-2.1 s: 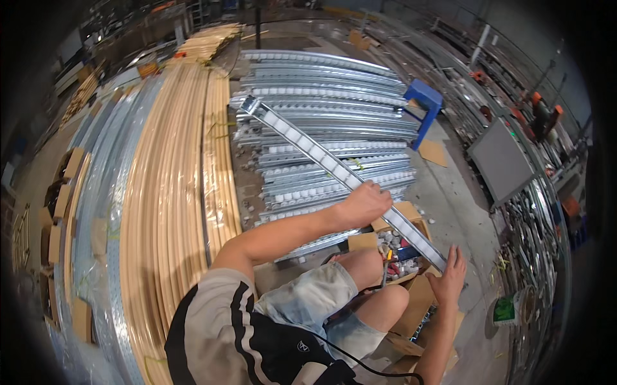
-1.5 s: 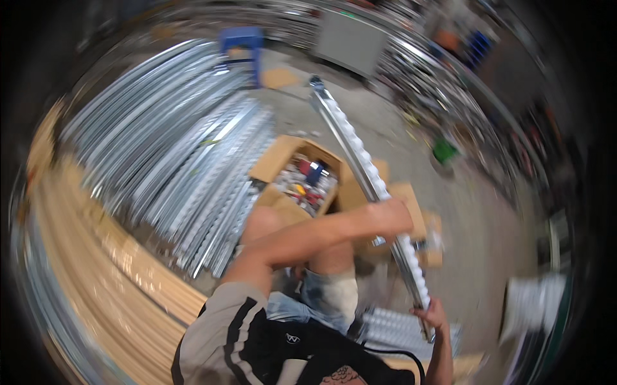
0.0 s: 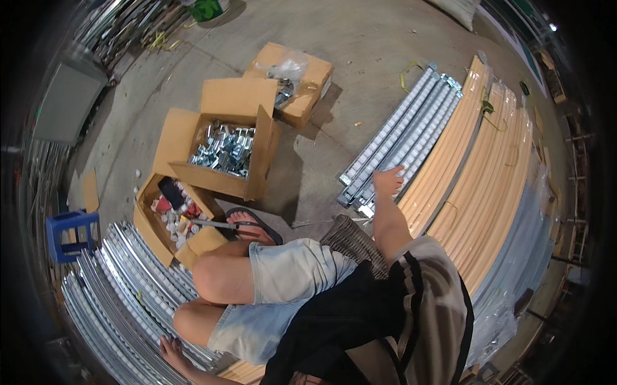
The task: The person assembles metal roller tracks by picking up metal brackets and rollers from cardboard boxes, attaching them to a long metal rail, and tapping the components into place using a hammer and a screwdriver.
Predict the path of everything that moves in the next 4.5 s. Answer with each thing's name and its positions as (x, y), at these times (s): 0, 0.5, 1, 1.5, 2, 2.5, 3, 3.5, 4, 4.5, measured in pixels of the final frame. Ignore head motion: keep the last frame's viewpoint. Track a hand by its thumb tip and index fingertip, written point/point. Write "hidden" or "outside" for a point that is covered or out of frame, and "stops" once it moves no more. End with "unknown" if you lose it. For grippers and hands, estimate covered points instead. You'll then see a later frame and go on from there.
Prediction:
metal roller track: hidden hidden hidden (130, 334) (137, 318) (196, 293) (210, 284) (199, 283) (204, 320) (204, 323)
hammer with metal handle: (214, 223) (214, 223) (214, 223) (214, 223) (214, 223) (209, 222) (205, 223) (199, 223) hidden hidden
left hand: (161, 337)/(164, 337) (175, 317)/(175, 317) (174, 303)/(167, 314) (137, 341)/(135, 352) (153, 335)/(147, 343) (226, 323)/(215, 332) (248, 315)/(234, 319) (231, 305)/(225, 312) (210, 317)/(204, 323) (194, 309)/(192, 313)
right hand: (375, 172)/(404, 167) (386, 157)/(412, 150) (229, 196)/(222, 184) (223, 218)/(225, 213) (228, 215)/(229, 209) (226, 221)/(228, 217) (220, 221)/(222, 218) (210, 224)/(214, 220) (215, 217)/(219, 213) (225, 200)/(226, 194)

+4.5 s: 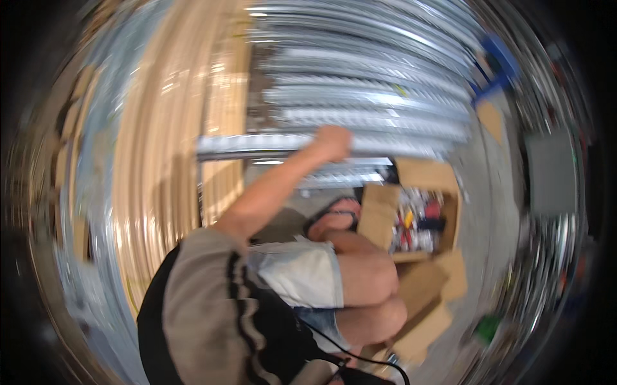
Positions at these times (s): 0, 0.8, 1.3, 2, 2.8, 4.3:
metal roller track: (318, 145) (308, 198) (321, 206) (326, 214) stops
hammer with metal handle: hidden (383, 250) (382, 247) (404, 256) (395, 248) (396, 243)
left hand: (342, 158)/(338, 145) (262, 197)/(269, 184) (290, 203)/(304, 188) (325, 228)/(327, 209) (327, 225)/(327, 209) (323, 223)/(327, 208)
right hand: (384, 274)/(385, 273) (386, 258)/(389, 260) (375, 256)/(381, 257) (396, 269)/(399, 266) (382, 262)/(391, 257) (385, 262)/(397, 255)

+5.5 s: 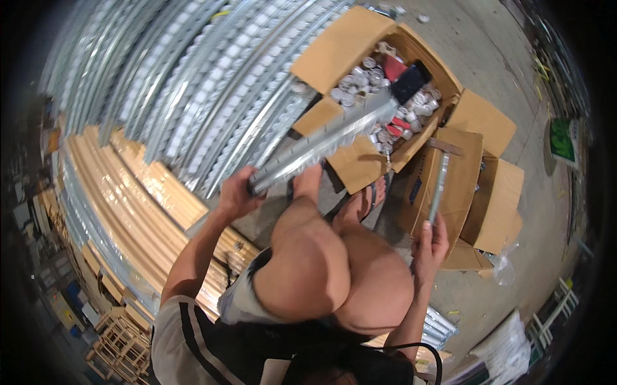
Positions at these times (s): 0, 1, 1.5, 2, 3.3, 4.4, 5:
metal roller track: (284, 166) (142, 127) (224, 126) (262, 164) (366, 130) (347, 127) (352, 136)
hammer with metal handle: (439, 191) (446, 218) (389, 179) (385, 189) (401, 176) stops
metal end bracket: hidden hidden hidden hidden (500, 215) (408, 129) (380, 126)
left hand: (264, 194)/(256, 171) (101, 195)/(106, 183) (148, 179)/(161, 163) (195, 186)/(207, 178) (373, 139)/(365, 117) (357, 135)/(345, 117) (360, 146)/(352, 124)
right hand: (425, 223)/(431, 209) (429, 250)/(434, 241) (385, 204)/(389, 198) (379, 218)/(389, 210) (478, 211)/(498, 215) (423, 144)/(411, 120) (381, 97)/(379, 102)

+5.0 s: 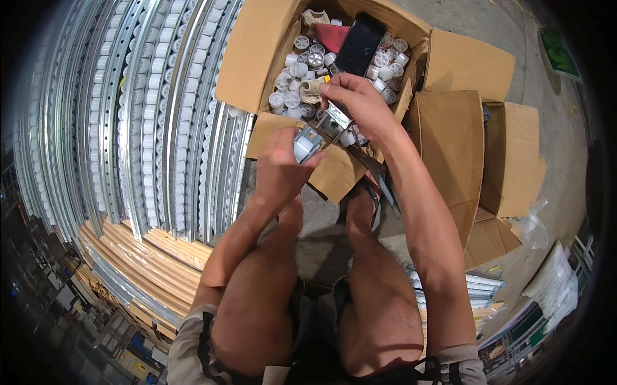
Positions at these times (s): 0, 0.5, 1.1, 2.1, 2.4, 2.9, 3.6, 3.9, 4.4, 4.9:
metal roller track: (305, 147) (300, 147) (301, 149) (300, 153) (300, 151) (290, 137) (299, 132) (302, 134) (253, 193) (249, 194)
hammer with metal handle: (379, 178) (379, 178) (379, 178) (379, 178) (379, 178) (379, 178) (398, 132) (396, 91) (388, 95) (379, 109)
metal end bracket: (333, 122) (324, 114) (317, 116) (320, 125) (319, 125) (304, 111) (312, 108) (316, 112) (316, 119) (314, 121)
left hand: (320, 154)/(300, 133) (317, 152)/(295, 134) (320, 155)/(298, 135) (326, 149)/(297, 126) (326, 150)/(296, 124) (315, 135)/(290, 116) (317, 133)/(295, 112) (316, 137)/(292, 117) (320, 138)/(292, 119) (324, 138)/(290, 115)
right hand: (320, 86)/(321, 92) (315, 76)/(320, 84) (296, 84)/(306, 91) (304, 89)/(308, 95) (303, 91)/(307, 99) (373, 95)/(380, 101) (394, 153)/(397, 159) (402, 115)/(412, 120) (390, 131)/(400, 128) (387, 134)/(397, 131)

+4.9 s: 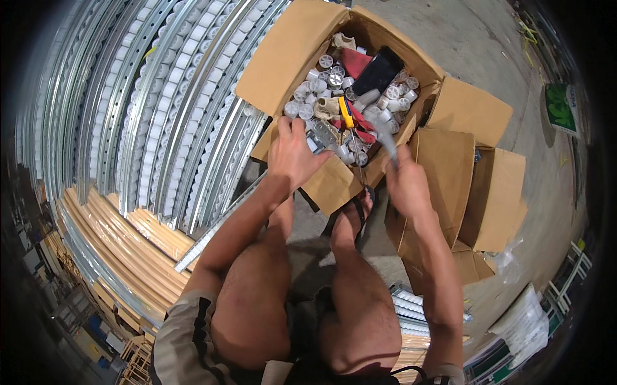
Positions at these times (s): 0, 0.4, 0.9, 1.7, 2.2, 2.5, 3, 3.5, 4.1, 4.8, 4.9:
metal roller track: (249, 193) (249, 190) (248, 183) (245, 177) (205, 190) (190, 184) (92, 116) (251, 193) (247, 210) (258, 186) (267, 176)
hammer with metal handle: (384, 137) (375, 145) (349, 168) (364, 190) stops
metal end bracket: (323, 137) (321, 135) (297, 125) (287, 125) (288, 148) (287, 185) (185, 251) (160, 289) (173, 273) (176, 263) (180, 265)
metal end bracket: hidden hidden hidden (482, 250) (482, 255) (495, 284) (437, 268) (417, 200) (426, 177) (391, 126) (385, 124)
left hand: (328, 154)/(302, 127) (322, 153)/(299, 130) (246, 220)/(240, 224) (244, 178)/(241, 179) (180, 178)/(178, 168) (107, 182)/(112, 156) (111, 144)/(108, 111) (214, 243)/(206, 225) (230, 237)/(222, 219) (341, 147)/(329, 119) (339, 144)/(330, 120)
right hand: (386, 160)/(396, 159) (376, 171)/(386, 177) (348, 187)/(352, 193) (485, 252)/(483, 250) (485, 256)/(486, 258) (499, 288)/(497, 283) (450, 271)/(453, 236) (427, 197)/(433, 185) (437, 176)/(441, 165) (391, 119)/(404, 112) (385, 116)/(397, 110)

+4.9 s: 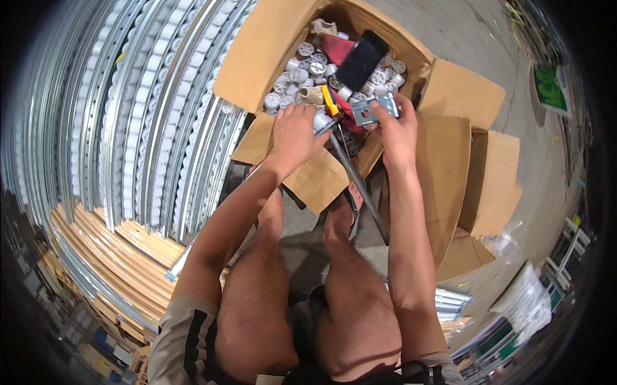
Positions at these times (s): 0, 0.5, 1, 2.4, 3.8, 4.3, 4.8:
metal roller track: (253, 173) (302, 125) (301, 134) (306, 137) (300, 130) stops
metal end bracket: (374, 110) (356, 104) (334, 103) (344, 105) (333, 101) stops
left hand: (326, 134)/(314, 109) (314, 134)/(302, 106) (317, 140)/(298, 122) (332, 146)/(311, 111) (323, 132)/(301, 108) (321, 135)/(302, 108) (321, 133)/(298, 111)
right hand: (374, 102)/(386, 95) (354, 98)/(363, 86) (333, 98)/(342, 81) (340, 108)/(341, 82) (330, 94)/(335, 80) (328, 96)/(336, 80) (330, 96)/(336, 86)

